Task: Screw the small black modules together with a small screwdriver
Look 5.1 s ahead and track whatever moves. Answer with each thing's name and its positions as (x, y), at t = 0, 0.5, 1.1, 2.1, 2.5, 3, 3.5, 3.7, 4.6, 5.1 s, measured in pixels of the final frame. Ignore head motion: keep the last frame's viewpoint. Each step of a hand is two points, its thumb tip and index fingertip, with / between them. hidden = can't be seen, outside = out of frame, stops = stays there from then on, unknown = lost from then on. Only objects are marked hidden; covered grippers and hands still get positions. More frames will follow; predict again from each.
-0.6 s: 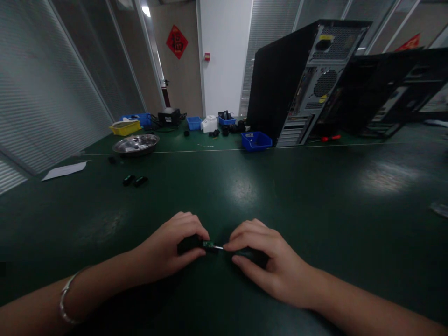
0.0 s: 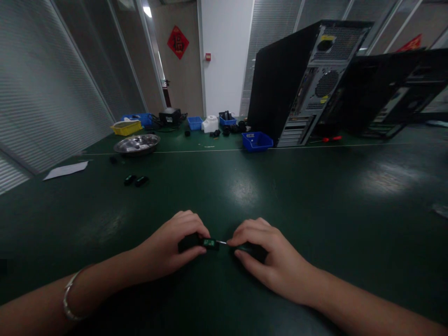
small screwdriver with dark green handle: (242, 248) (241, 259) (240, 256) (243, 240) (246, 238) (240, 266) (238, 271) (247, 239) (246, 240) (245, 242)
small black module with green circuit board: (210, 244) (212, 247) (211, 248) (213, 241) (213, 239) (210, 239) (210, 239) (212, 238) (187, 205) (150, 181)
left hand: (202, 248)/(210, 243) (204, 250)/(212, 246) (203, 250)/(211, 248) (209, 273)/(223, 258) (216, 274)/(222, 264) (220, 290)/(227, 281) (221, 299)/(227, 296) (207, 241)/(209, 239) (185, 206)/(183, 206) (153, 185)/(148, 184)
right hand: (240, 253)/(229, 252) (239, 263)/(225, 260) (238, 262)/(225, 261) (240, 248)/(225, 236) (243, 247)/(230, 235) (220, 297)/(227, 273) (220, 298)/(228, 272) (235, 244)/(236, 244) stops

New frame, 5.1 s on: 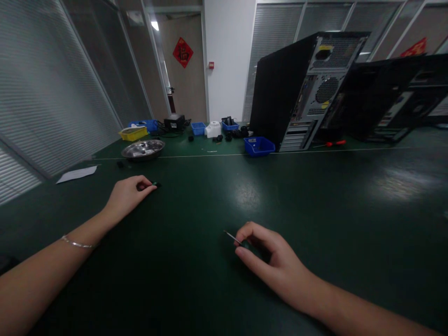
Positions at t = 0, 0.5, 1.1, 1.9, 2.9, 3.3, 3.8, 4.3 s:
left hand: (157, 188)/(153, 187) (156, 188)/(153, 183) (152, 182)/(152, 183) (148, 184)/(149, 182) (145, 180)/(152, 174) (148, 182)/(152, 175) (148, 180)/(152, 173) (149, 186)/(156, 181)

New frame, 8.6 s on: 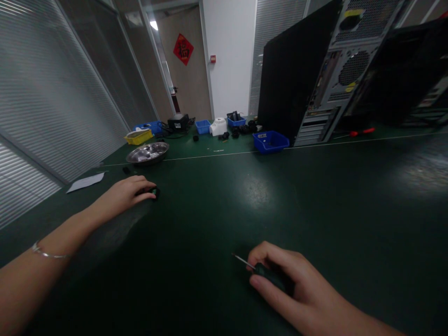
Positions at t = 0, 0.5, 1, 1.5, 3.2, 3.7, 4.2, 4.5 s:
small screwdriver with dark green handle: (260, 270) (259, 270) (260, 270) (260, 270) hidden hidden outside outside
small black module with green circuit board: (155, 192) (155, 193) (156, 194) (155, 193) (167, 225) (154, 204) stops
left hand: (156, 197)/(157, 189) (154, 198)/(157, 195) (152, 197)/(154, 193) (155, 198)/(158, 189) (159, 225)/(171, 222) (137, 195)/(159, 183) (143, 198)/(147, 189) (137, 198)/(141, 185)

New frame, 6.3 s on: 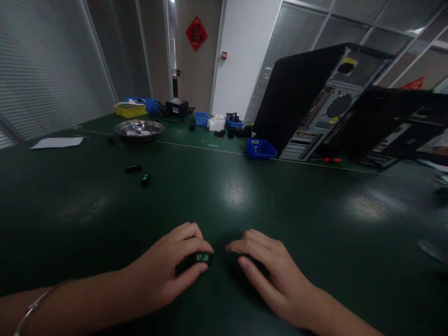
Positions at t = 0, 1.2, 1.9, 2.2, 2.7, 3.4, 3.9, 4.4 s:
small screwdriver with dark green handle: (251, 258) (232, 280) (234, 281) (235, 280) (241, 267) (241, 266) (237, 275) (236, 278)
small black module with green circuit board: (203, 258) (204, 275) (204, 275) (205, 273) (205, 276) (205, 281) (203, 273) (202, 270)
left hand: (200, 265)/(216, 261) (209, 286)/(214, 274) (209, 287)/(217, 276) (210, 287)/(217, 277) (204, 266)/(211, 252) (195, 280)/(214, 274) (198, 290)/(209, 270) (197, 274)/(207, 270)
right hand: (241, 262)/(226, 258) (229, 278)/(208, 271) (229, 278)/(214, 281) (228, 279)/(214, 282) (234, 267)/(218, 267) (233, 268)/(218, 266) (230, 274)/(215, 275) (228, 277)/(215, 281)

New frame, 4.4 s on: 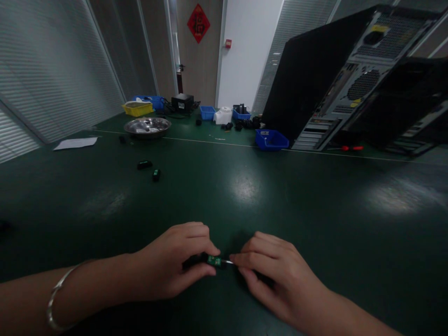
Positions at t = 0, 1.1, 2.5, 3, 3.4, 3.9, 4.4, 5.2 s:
small screwdriver with dark green handle: (251, 270) (253, 270) (257, 257) (258, 258) (258, 252) (261, 252) (261, 253) (255, 258)
small black module with green circuit board: (215, 261) (219, 261) (219, 251) (215, 253) (127, 147) (131, 159) stops
small black module with green circuit board: (145, 165) (145, 165) (145, 165) (145, 165) (145, 165) (145, 165) (142, 156) (218, 250)
left hand: (210, 265)/(220, 261) (216, 263)/(223, 265) (211, 259)/(213, 268) (211, 267)/(212, 265) (133, 153)/(132, 151) (134, 161)/(133, 155) (149, 162)/(152, 154) (207, 255)/(220, 253)
right hand: (242, 269)/(229, 272) (243, 266)/(230, 271) (248, 257)/(232, 257) (249, 257)/(234, 259) (251, 251)/(235, 251) (253, 251)/(239, 253) (253, 251)/(239, 254) (247, 263)/(232, 258)

